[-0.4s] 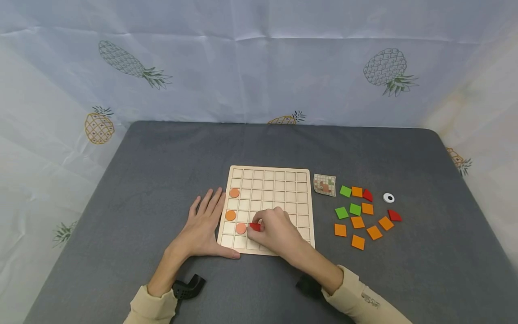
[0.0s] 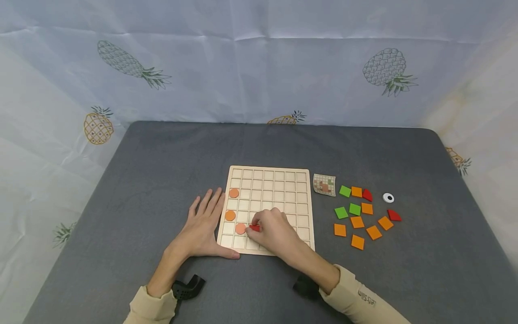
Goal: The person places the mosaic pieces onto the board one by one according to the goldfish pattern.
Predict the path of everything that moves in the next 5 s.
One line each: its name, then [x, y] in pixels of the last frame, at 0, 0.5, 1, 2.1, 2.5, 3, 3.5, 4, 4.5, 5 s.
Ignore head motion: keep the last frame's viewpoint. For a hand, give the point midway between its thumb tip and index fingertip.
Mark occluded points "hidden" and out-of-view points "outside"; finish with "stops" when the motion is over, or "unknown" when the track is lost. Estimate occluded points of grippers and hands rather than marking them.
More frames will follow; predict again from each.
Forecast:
right hand: [249, 233] [251, 234] [249, 236] [250, 232] [250, 233] [250, 234] [254, 230] [280, 228] [322, 235] [340, 236]

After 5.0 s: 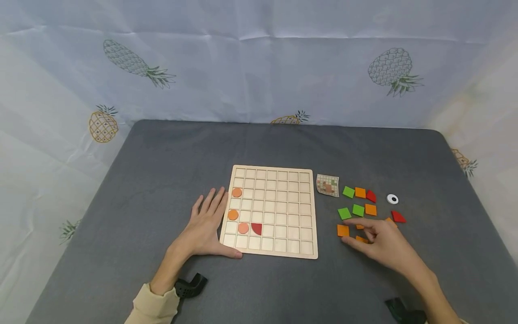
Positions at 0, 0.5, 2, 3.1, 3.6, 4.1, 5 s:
orange square tile: [343, 231] [343, 231] [332, 222] [282, 228] [270, 231] stops
right hand: [343, 237] [346, 237] [335, 228] [283, 234] [271, 235] [270, 236] [267, 234]

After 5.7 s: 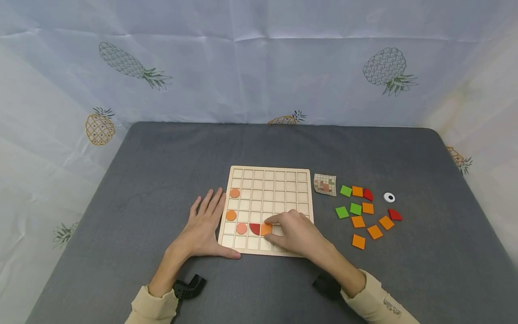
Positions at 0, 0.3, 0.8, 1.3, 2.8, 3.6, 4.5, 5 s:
orange square tile: [359, 241] [359, 241] [359, 241] [359, 241] [350, 237] [313, 226] [283, 230] [279, 233]
right hand: [265, 233] [269, 231] [307, 230] [343, 236] [353, 246] [314, 232] [285, 235] [281, 237]

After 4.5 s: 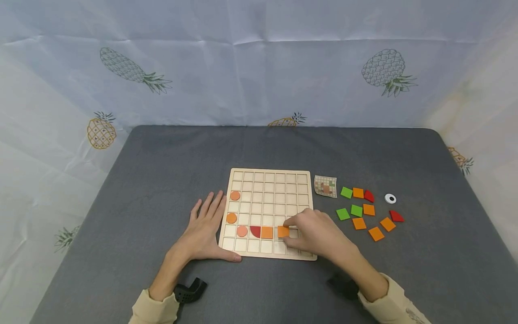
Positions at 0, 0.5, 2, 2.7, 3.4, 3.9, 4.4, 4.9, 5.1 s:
right hand: [285, 237] [281, 240] [338, 216] [369, 198] [370, 197] [378, 200] stops

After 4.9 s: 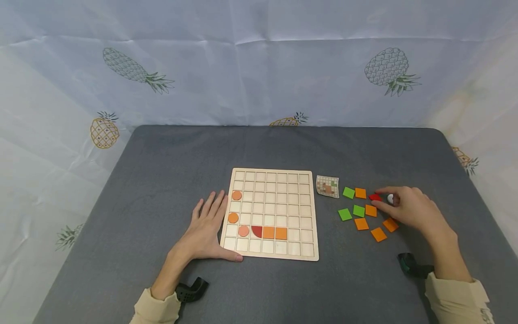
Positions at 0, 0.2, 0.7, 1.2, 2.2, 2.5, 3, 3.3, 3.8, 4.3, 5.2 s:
red quarter-circle tile: [376, 197] [375, 198] [375, 196] [339, 209] [294, 235] stops
right hand: [377, 202] [377, 202] [375, 200] [340, 214] [295, 236] [294, 236] [293, 237] [293, 236] [296, 232] [337, 206] [397, 203]

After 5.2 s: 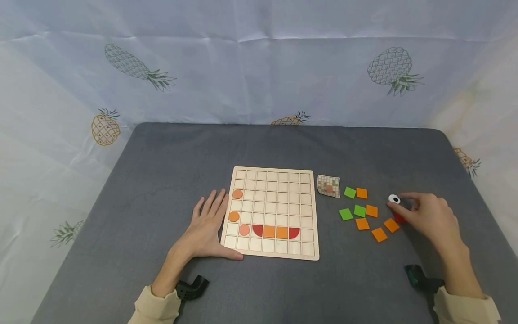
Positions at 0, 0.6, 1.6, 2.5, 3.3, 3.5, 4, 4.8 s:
round black-and-white eye tile: [394, 199] [390, 197] [328, 194] [261, 219] stops
right hand: [398, 204] [393, 200] [328, 200] [259, 223] [257, 222] [259, 220] [251, 228] [252, 228]

